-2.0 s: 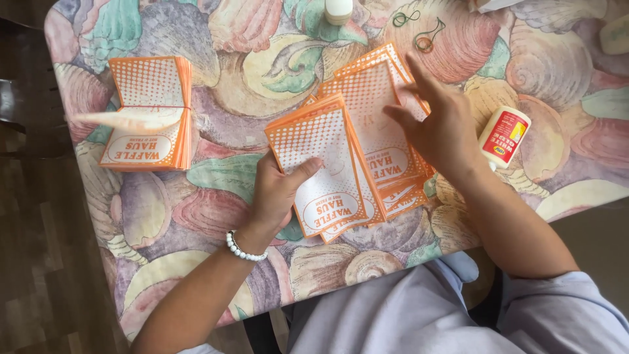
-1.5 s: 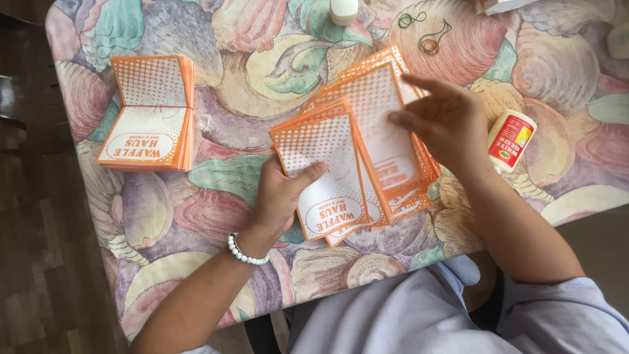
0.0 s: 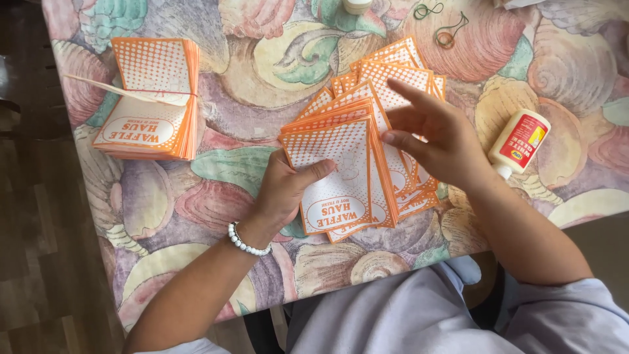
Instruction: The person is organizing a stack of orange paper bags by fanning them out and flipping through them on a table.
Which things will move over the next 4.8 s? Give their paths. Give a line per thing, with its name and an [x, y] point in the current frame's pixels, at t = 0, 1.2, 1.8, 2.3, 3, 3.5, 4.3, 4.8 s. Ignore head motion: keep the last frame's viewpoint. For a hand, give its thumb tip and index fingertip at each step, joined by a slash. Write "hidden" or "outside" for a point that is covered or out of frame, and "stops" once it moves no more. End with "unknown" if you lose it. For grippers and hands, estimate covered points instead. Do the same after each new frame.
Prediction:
stack of orange paper bags: [336, 172] [346, 179] [346, 180] [346, 180] [346, 179] [347, 178] [341, 171] [337, 168]
left hand: [334, 164]/[331, 145] [344, 173]/[345, 161] [346, 173]/[345, 158] [346, 174]/[346, 159] [346, 173]/[345, 157] [346, 173]/[345, 158] [338, 166]/[334, 140] [335, 163]/[333, 141]
right hand: [391, 140]/[397, 81] [378, 128]/[379, 126] [377, 130]/[378, 126] [378, 127]/[379, 129] [381, 124]/[383, 128] [396, 110]/[397, 111] [392, 146]/[381, 140] [414, 96]/[434, 56]

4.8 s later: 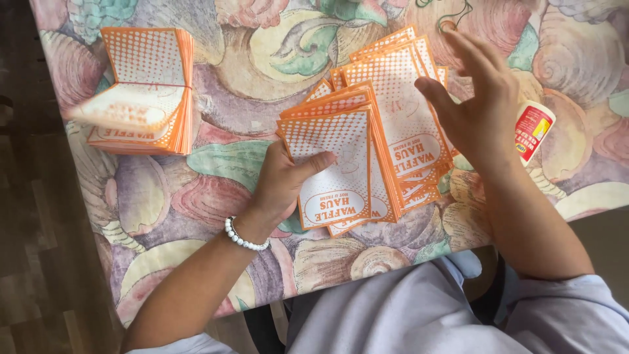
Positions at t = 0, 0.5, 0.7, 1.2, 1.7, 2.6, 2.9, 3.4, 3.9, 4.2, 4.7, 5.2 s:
right hand: [415, 87]/[437, 45] [413, 94]/[443, 39] [397, 134]/[393, 79] [406, 120]/[408, 65] [413, 101]/[426, 50] [408, 114]/[411, 73] [398, 121]/[413, 62] [407, 103]/[444, 36] [416, 97]/[431, 59] [392, 131]/[393, 90] [407, 102]/[420, 61] [394, 127]/[395, 79]

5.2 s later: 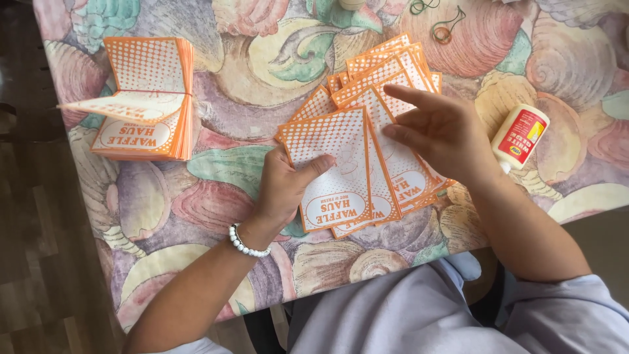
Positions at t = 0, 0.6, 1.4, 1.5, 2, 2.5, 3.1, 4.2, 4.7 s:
stack of orange paper bags: [341, 166] [340, 165] [343, 166] [342, 166] [341, 159] [376, 141] [384, 142] [388, 168] [395, 114]
left hand: [332, 159]/[328, 144] [336, 159]/[331, 143] [336, 154]/[329, 138] [335, 154]/[328, 139] [331, 155]/[325, 142] [337, 145]/[317, 134] [372, 129]/[337, 117] [372, 150]/[340, 112] [383, 146]/[362, 77]
right hand: [390, 131]/[390, 85] [380, 144]/[382, 101] [380, 133]/[388, 96] [392, 114]/[402, 97] [403, 114]/[410, 76] [394, 126]/[411, 65] [393, 124]/[431, 68] [389, 146]/[411, 88] [397, 124]/[425, 75]

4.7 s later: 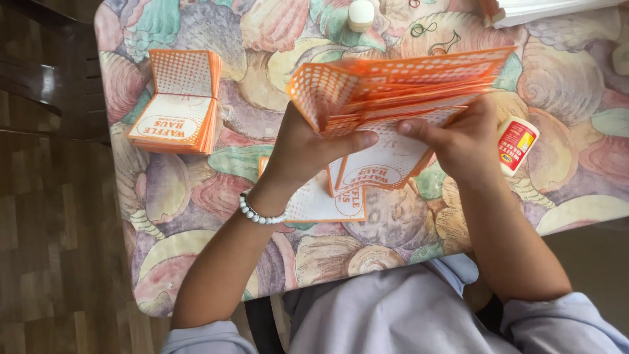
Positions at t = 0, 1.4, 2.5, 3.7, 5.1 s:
stack of orange paper bags: [388, 113] [372, 260] [354, 132] [347, 126] [364, 119]
left hand: [375, 137]/[359, 79] [323, 272]/[319, 233] [241, 255]/[215, 161] [347, 168]/[303, 102] [362, 158]/[329, 111]
right hand: [392, 124]/[416, 82] [363, 247]/[341, 235] [375, 153]/[367, 102] [354, 216]/[323, 109] [466, 111]/[399, 55]

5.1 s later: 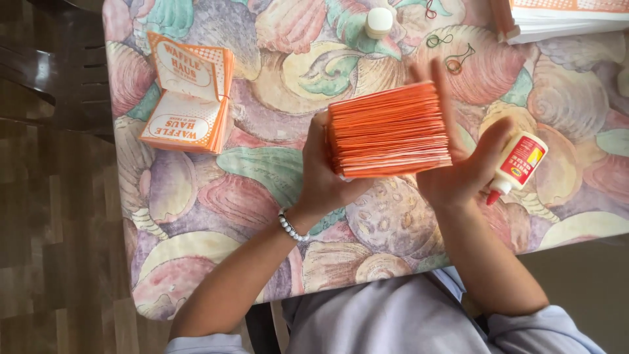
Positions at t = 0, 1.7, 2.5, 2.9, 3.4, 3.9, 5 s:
stack of orange paper bags: [388, 131] [394, 121] [397, 117] [395, 121] [376, 106] [371, 131] [367, 133]
left hand: [383, 169]/[351, 120] [383, 162]/[354, 127] [379, 156]/[360, 127] [377, 154]/[362, 127] [369, 145]/[359, 121] [346, 215]/[322, 146] [334, 176]/[338, 110]
right hand: [498, 129]/[426, 69] [590, 162]/[567, 29] [468, 143]/[424, 99] [422, 149]/[417, 119] [397, 133]/[393, 101] [375, 108]/[357, 112] [369, 180]/[342, 89]

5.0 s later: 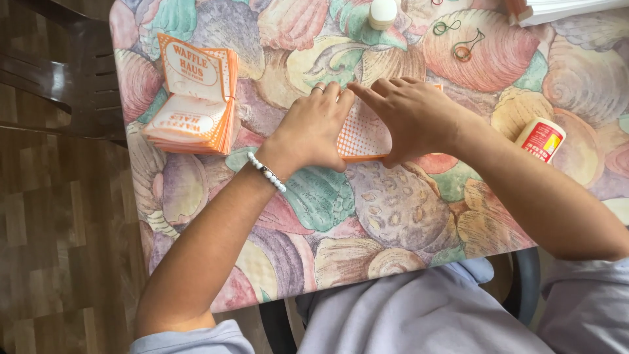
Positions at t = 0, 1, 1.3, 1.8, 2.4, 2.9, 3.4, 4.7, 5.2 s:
left hand: [346, 170]/[348, 103] [376, 162]/[352, 98] [377, 134]/[360, 93] [376, 140]/[354, 93] [357, 139]/[352, 94] [354, 140]/[350, 95] [354, 140]/[351, 96] [351, 138]/[315, 104] [345, 131]/[329, 127]
right hand: [382, 172]/[351, 81] [349, 142]/[345, 101] [359, 138]/[348, 98] [400, 111]/[411, 70] [365, 147]/[363, 102] [406, 172]/[403, 124] [410, 179]/[394, 142] [354, 126]/[360, 102] [350, 139]/[338, 108]

